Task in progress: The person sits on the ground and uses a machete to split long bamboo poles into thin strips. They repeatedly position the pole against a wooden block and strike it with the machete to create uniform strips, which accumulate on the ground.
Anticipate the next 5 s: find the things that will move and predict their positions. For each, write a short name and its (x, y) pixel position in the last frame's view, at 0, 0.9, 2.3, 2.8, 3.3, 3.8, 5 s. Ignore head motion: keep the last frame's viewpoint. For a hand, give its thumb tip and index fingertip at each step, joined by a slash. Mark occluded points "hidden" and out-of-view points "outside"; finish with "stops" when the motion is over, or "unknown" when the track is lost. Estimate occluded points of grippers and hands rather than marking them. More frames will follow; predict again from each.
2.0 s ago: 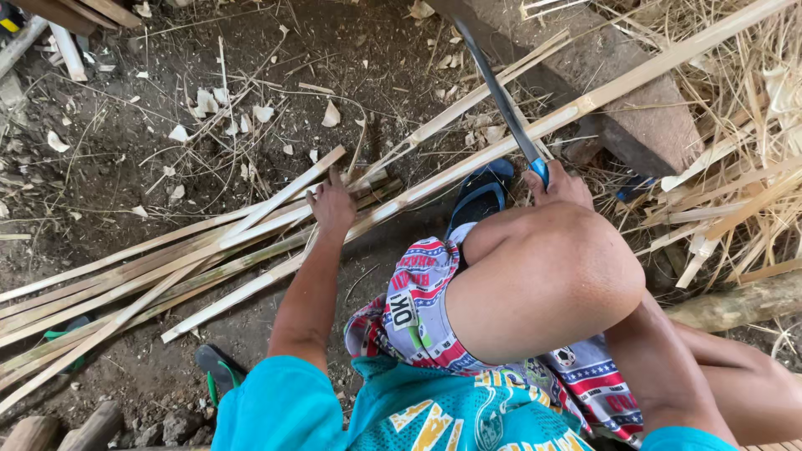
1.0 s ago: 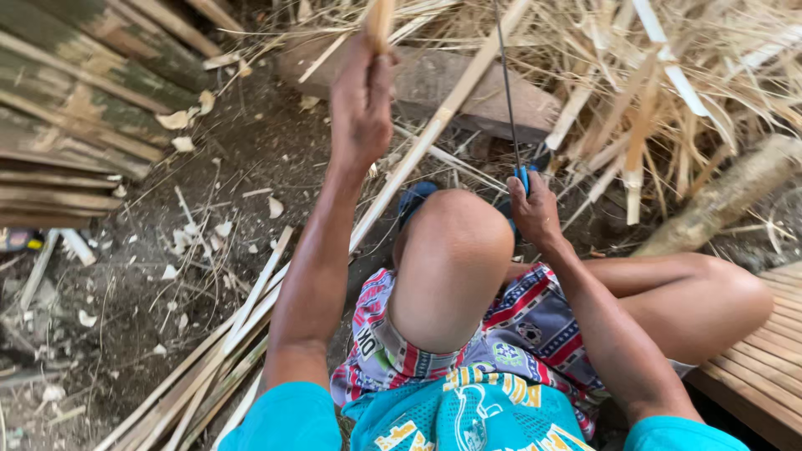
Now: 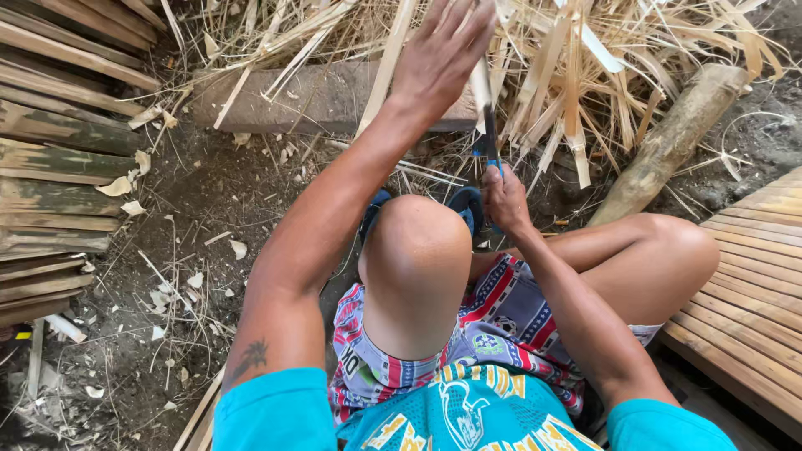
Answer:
machete with blue handle: (485, 106) (399, 120) (347, 218) (356, 194) (359, 187) (372, 135) (374, 117)
long bamboo strip: (375, 103) (311, 230) (299, 235) (298, 243) (293, 240) (282, 251) (292, 241)
left hand: (447, 46)/(485, 14) (335, 235)/(334, 214) (333, 238)/(332, 249) (325, 248)/(326, 256) (312, 264)/(304, 253) (321, 249)/(310, 234) (313, 255)/(319, 259)
right hand: (492, 167)/(488, 185) (434, 176)/(458, 172) (410, 218)/(433, 207) (419, 198)/(442, 188) (433, 194)/(453, 181) (422, 186)/(447, 180) (433, 157)/(456, 154)

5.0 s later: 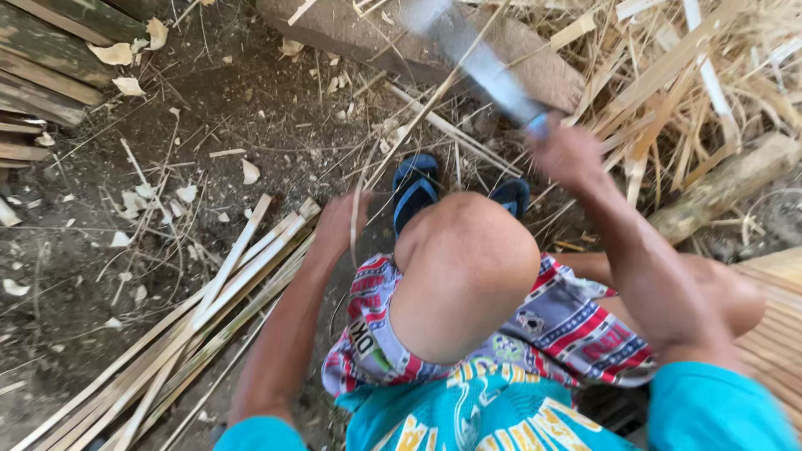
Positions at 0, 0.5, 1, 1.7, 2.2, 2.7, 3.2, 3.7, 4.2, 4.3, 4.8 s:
machete with blue handle: (482, 69) (487, 71) (523, 67) (511, 66) (494, 98) (529, 80) (532, 79) (440, 135) (450, 127) (439, 133) (430, 128)
long bamboo strip: (382, 169) (371, 172) (353, 176) (333, 195) (283, 162) outside (502, 48) (491, 69) (466, 93) (463, 96) (467, 90)
left hand: (366, 194)/(367, 200) (346, 209)/(341, 205) (381, 181)/(383, 178) (407, 129)/(427, 137) (390, 93)/(372, 75) (369, 101)/(370, 83) (430, 161)/(422, 143) (409, 164)/(406, 158) (396, 183)/(389, 182) (388, 184)/(382, 184) (397, 178)/(391, 186)
right hand: (531, 131)/(550, 135) (539, 134)/(554, 130) (532, 121)/(542, 126) (532, 126)/(536, 142) (531, 114)/(532, 121) (532, 156)/(525, 182) (536, 168)/(544, 161) (497, 191)/(516, 190) (505, 177)/(528, 177) (507, 182)/(527, 182) (496, 177)/(516, 174)

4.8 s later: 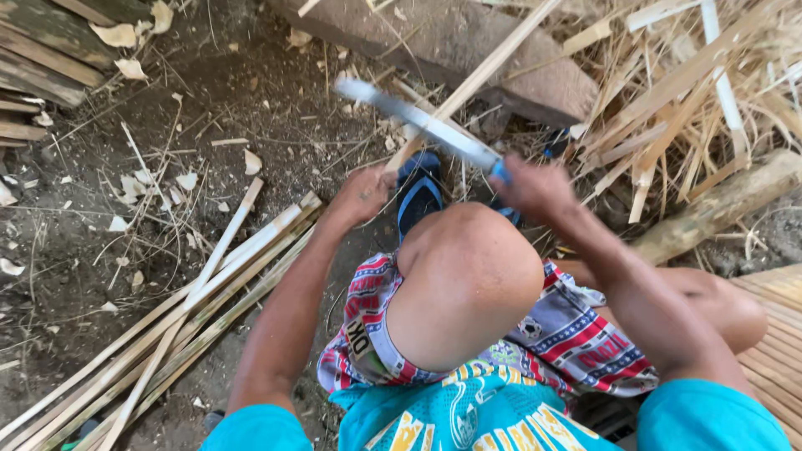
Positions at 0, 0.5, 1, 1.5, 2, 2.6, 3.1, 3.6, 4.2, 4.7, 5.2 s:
machete with blue handle: (429, 127) (656, 37) (461, 116) (427, 140) (540, 68) (530, 81) (452, 115) (423, 171) (535, 79) (445, 142) (441, 120)
long bamboo strip: (466, 90) (423, 133) (430, 133) (445, 114) (426, 126) (425, 131) (434, 119) (414, 146) (386, 175) (392, 169) (383, 175)
left hand: (395, 176)/(389, 184) (344, 209)/(335, 207) (391, 187)/(379, 183) (398, 170)/(398, 181) (374, 196)/(367, 199) (381, 184)/(374, 184) (438, 130)/(434, 136) (398, 173)/(380, 186) (369, 198)/(351, 183) (371, 205)/(367, 199) (369, 191)/(371, 174)
right hand: (493, 177)/(514, 174) (635, 87)/(643, 109) (502, 186)/(524, 180) (497, 197)/(511, 191) (557, 129)/(578, 141) (555, 148)/(575, 148) (515, 174)/(536, 173) (495, 197)/(518, 190) (559, 140)/(580, 150) (511, 190)/(529, 169) (492, 181)/(516, 180)

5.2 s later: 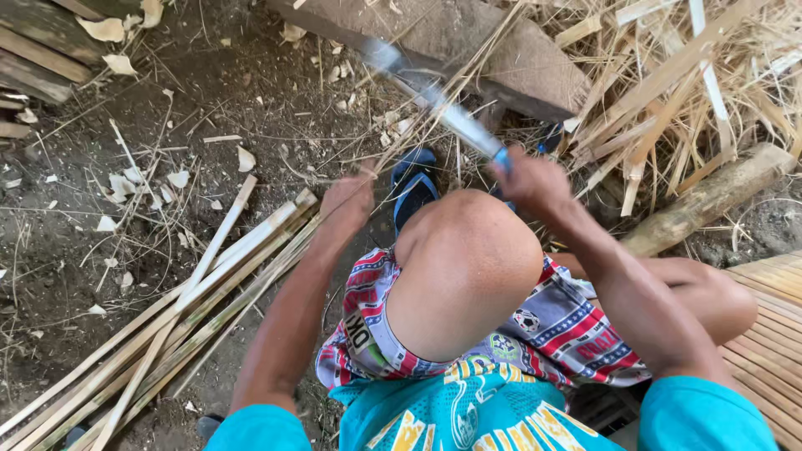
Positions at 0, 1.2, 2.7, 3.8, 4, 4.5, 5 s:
machete with blue handle: (441, 106) (553, 52) (471, 79) (486, 81) (520, 61) (449, 107) (484, 71)
long bamboo strip: (382, 163) (404, 132) (388, 159) (355, 180) (358, 180) (360, 180) (352, 191)
left hand: (367, 179)/(370, 162) (400, 158)/(403, 124) (393, 161)/(388, 164) (348, 194)/(345, 189) (358, 190)/(353, 179) (355, 188)/(357, 171) (384, 179)/(369, 168)
right hand: (492, 168)/(515, 168) (561, 115)/(586, 115) (506, 157)/(526, 156) (533, 147)/(549, 132) (543, 122)/(564, 126) (505, 170)/(519, 163) (511, 143)/(534, 141)

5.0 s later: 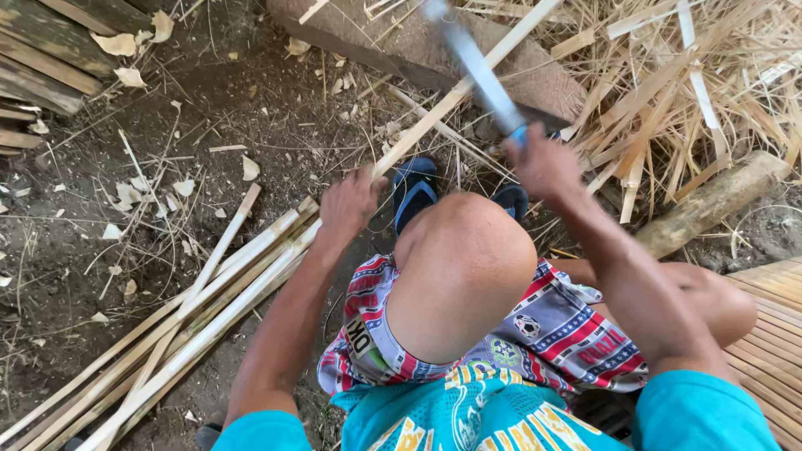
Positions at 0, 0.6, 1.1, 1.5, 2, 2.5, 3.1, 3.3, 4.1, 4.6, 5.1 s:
machete with blue handle: (480, 75) (584, 40) (431, 153) (408, 170) (561, 63) (521, 74) (528, 65) (458, 147) (431, 144) (478, 97) (513, 74)
long bamboo strip: (351, 194) (350, 185) (361, 186) (359, 186) (354, 190) (353, 196) (339, 190) (355, 209) (373, 180) (368, 190) (364, 210)
left hand: (382, 182)/(368, 172) (356, 194)/(348, 190) (370, 177)/(366, 182) (363, 191)/(362, 187) (404, 163)/(391, 142) (392, 171)/(373, 174) (375, 185)/(355, 180) (371, 188)/(358, 181) (376, 177)/(372, 192) (381, 191)/(369, 194) (382, 194)/(376, 207)
right hand: (507, 147)/(531, 144) (582, 110)/(596, 117) (516, 174)/(528, 159) (490, 195)/(504, 187) (568, 117)/(587, 130) (543, 135)/(562, 149) (566, 122)/(578, 130) (557, 139)/(573, 141) (493, 197)/(509, 190) (519, 157)/(537, 157) (536, 142)/(559, 139)

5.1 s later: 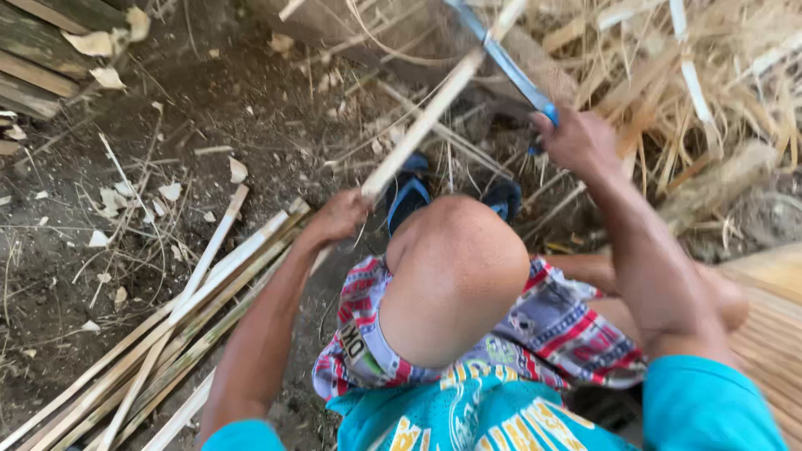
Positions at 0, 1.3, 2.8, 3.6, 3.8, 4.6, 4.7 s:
machete with blue handle: (505, 63) (602, 25) (509, 60) (567, 74) (789, 187) (766, 339) (717, 341)
long bamboo strip: (357, 207) (333, 198) (311, 208) (280, 409) (280, 409) hidden hidden
left hand: (376, 189)/(370, 202) (353, 193)/(345, 186) (406, 147)/(388, 106) (369, 165)/(363, 139) (547, 116)/(555, 76) (779, 436)/outside outside
right hand: (529, 132)/(553, 128) (586, 91)/(589, 112) (515, 142)/(531, 144) (561, 174)/(576, 172) (731, 279)/(742, 263) (715, 393)/(737, 387) (682, 376)/(706, 371)

